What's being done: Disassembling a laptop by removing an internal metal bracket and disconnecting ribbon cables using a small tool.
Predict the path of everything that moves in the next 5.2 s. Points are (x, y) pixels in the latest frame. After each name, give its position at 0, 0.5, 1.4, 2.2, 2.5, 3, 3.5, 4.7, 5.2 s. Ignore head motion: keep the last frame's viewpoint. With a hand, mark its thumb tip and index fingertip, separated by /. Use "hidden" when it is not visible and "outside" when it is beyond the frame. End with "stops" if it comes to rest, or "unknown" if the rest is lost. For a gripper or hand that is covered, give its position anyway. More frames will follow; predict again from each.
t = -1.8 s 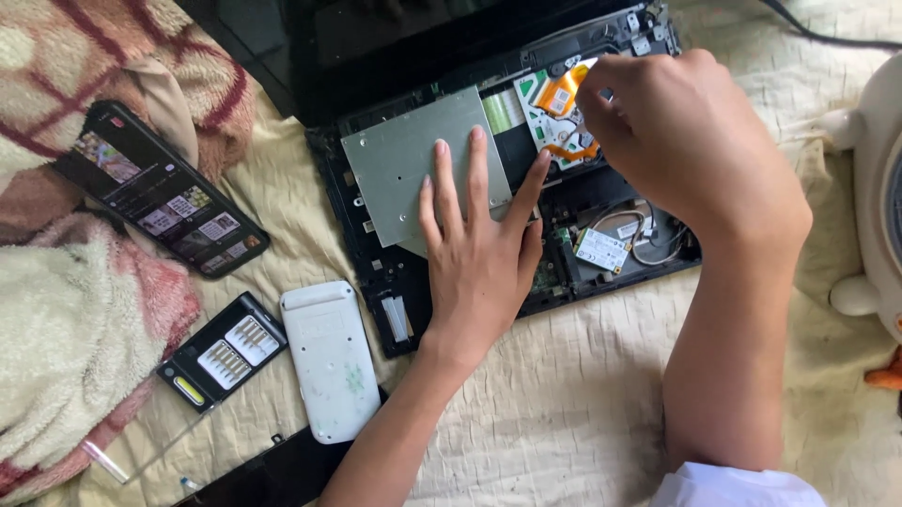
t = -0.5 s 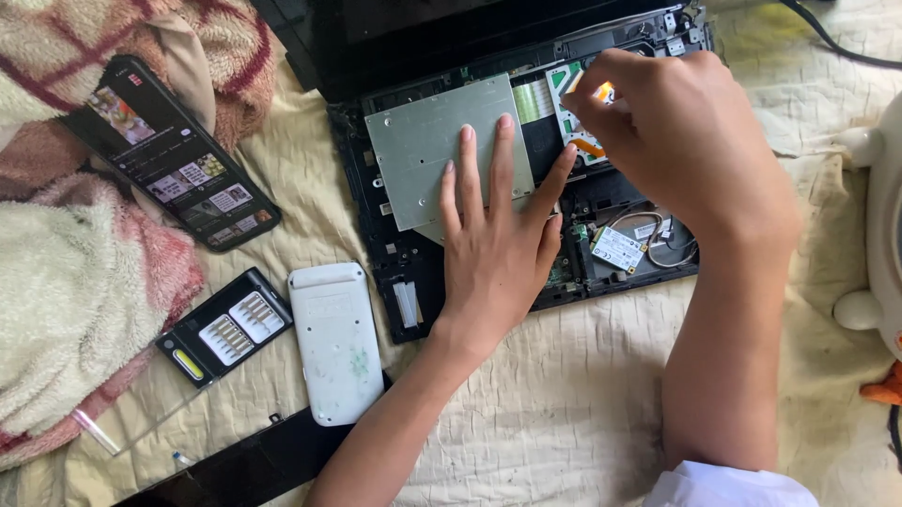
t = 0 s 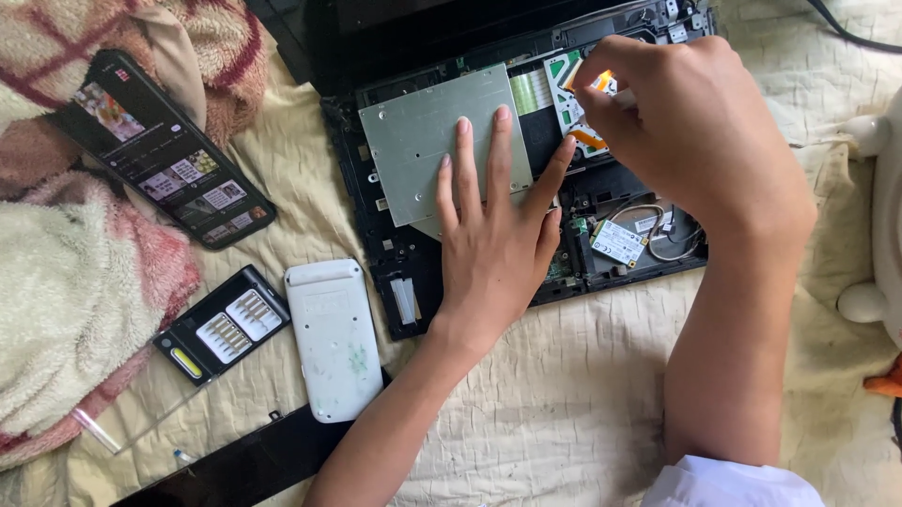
small silver screwdriver: (620, 99) (622, 101) (621, 97) (616, 110) (619, 111) (619, 113) (611, 108) (618, 83) (622, 80)
right hand: (588, 92)/(585, 90) (595, 100)/(582, 95) (575, 93)/(590, 101) (586, 120)/(575, 95) (596, 123)/(575, 94) (596, 122)/(578, 99) (563, 107)/(571, 104) (571, 78)/(585, 91) (587, 82)/(579, 60)

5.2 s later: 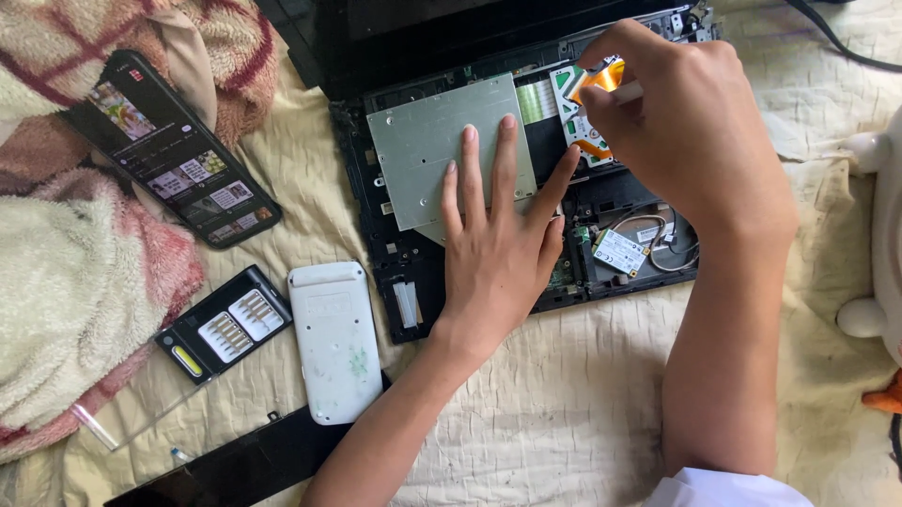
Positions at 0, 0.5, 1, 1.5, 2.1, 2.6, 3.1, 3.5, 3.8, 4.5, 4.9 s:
small silver screwdriver: (627, 92) (610, 99) (626, 84) (616, 86) (616, 96) (623, 102) (629, 96) (641, 128) (637, 127) (620, 135) (617, 133)
right hand: (593, 93)/(585, 72) (602, 72)/(599, 93) (587, 86)/(587, 64) (588, 81)/(588, 60) (608, 117)/(585, 71) (601, 109)/(590, 77) (590, 88)/(594, 90) (602, 143)/(602, 111) (604, 141)/(601, 111) (592, 124)/(596, 121) (607, 135)/(586, 116)

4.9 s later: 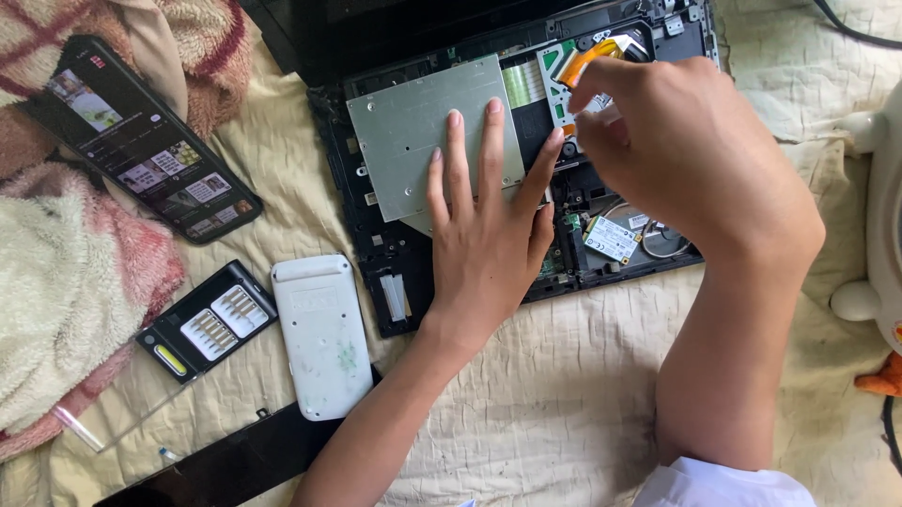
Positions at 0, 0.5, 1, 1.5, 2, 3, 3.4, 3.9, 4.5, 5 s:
small silver screwdriver: (606, 115) hidden hidden hidden (615, 130) (598, 134) (592, 136) (602, 133) (598, 126) (592, 115)
right hand: (596, 117)/(574, 98) (589, 99)/(582, 102) (603, 108)/(595, 127) (569, 114)/(588, 116) (627, 140)/(584, 99) (571, 107)/(608, 141) (606, 145)/(566, 106) (612, 143)/(572, 113) (558, 119)/(638, 186) (587, 118)/(598, 146)

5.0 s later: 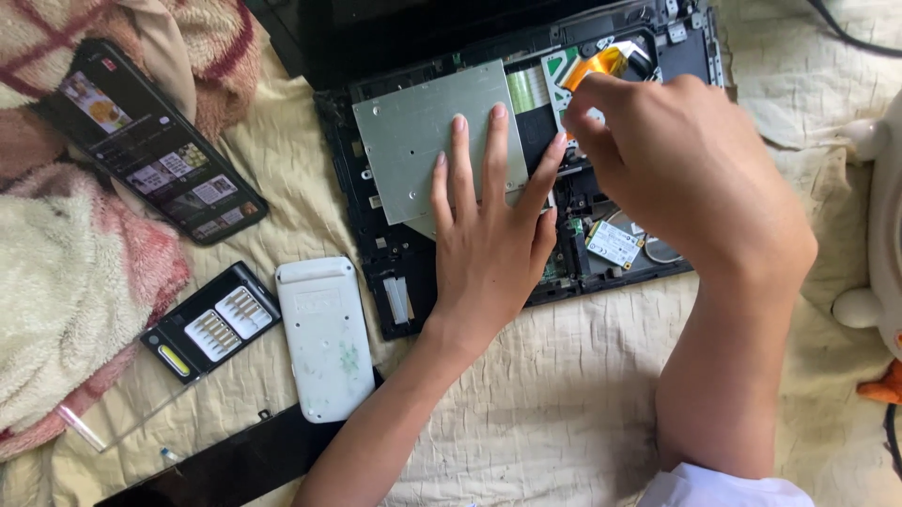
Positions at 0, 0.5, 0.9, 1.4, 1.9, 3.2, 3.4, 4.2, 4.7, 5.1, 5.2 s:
small silver screwdriver: (598, 118) (607, 135) (603, 127) (597, 116) hidden (666, 128) (660, 127) (650, 118) (642, 128) (645, 131) (644, 138)
right hand: (593, 121)/(603, 149) (593, 138)/(583, 115) (591, 132)/(580, 117) (597, 123)/(587, 125) (595, 132)/(582, 115) (656, 136)/(637, 139) (643, 133)/(631, 143) (628, 111)/(640, 151) (599, 127)/(620, 136) (645, 143)/(612, 120) (615, 145)/(608, 140)

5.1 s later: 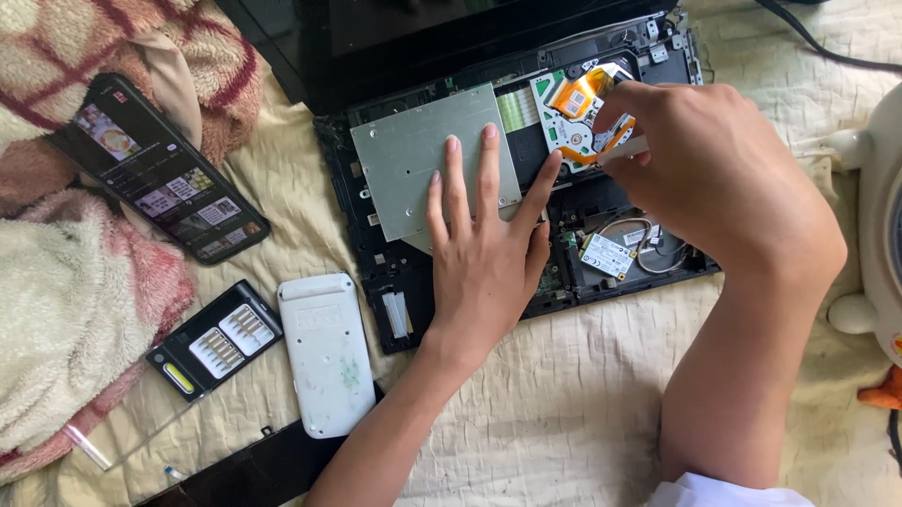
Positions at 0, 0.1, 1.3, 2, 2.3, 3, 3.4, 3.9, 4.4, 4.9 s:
small silver screwdriver: (629, 148) (628, 154) (632, 141) (634, 138) (636, 132) (619, 132) (624, 132) (630, 133) (624, 126) (626, 114)
right hand: (629, 159)/(597, 138) (601, 162)/(594, 157) (615, 134)/(606, 138) (612, 143)/(603, 126) (609, 130)/(600, 115) (610, 139)/(597, 105) (599, 117)/(635, 154) (585, 140)/(598, 140) (619, 142)/(594, 126) (608, 108)/(639, 147)

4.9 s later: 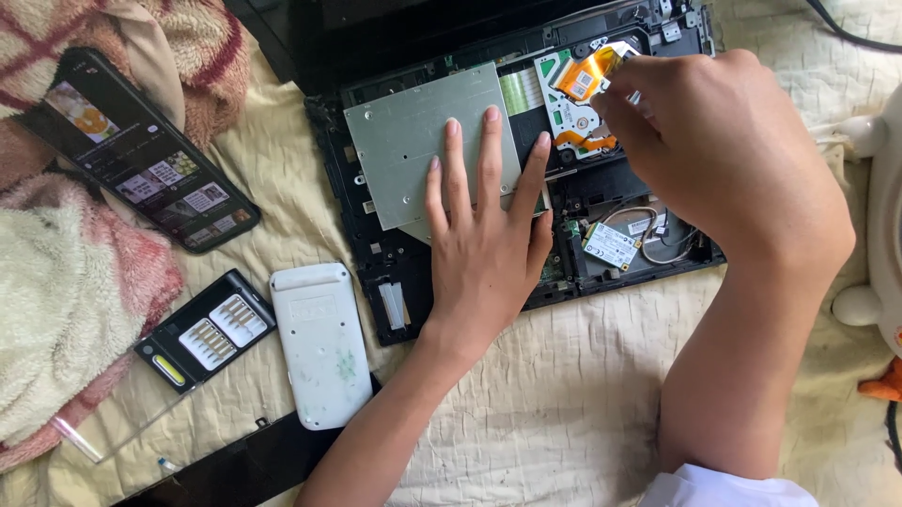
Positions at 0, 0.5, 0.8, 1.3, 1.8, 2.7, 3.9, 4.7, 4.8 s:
small silver screwdriver: (636, 99) (641, 107) (640, 112) (648, 95) (647, 100) (645, 93) (643, 99) (641, 83) (648, 83)
right hand: (617, 92)/(648, 134) (617, 97)/(635, 125) (615, 106)/(609, 111) (620, 88)/(618, 92) (607, 81)/(616, 104) (622, 95)/(610, 83) (630, 108)/(614, 76) (623, 85)/(613, 55) (614, 69)/(616, 55)

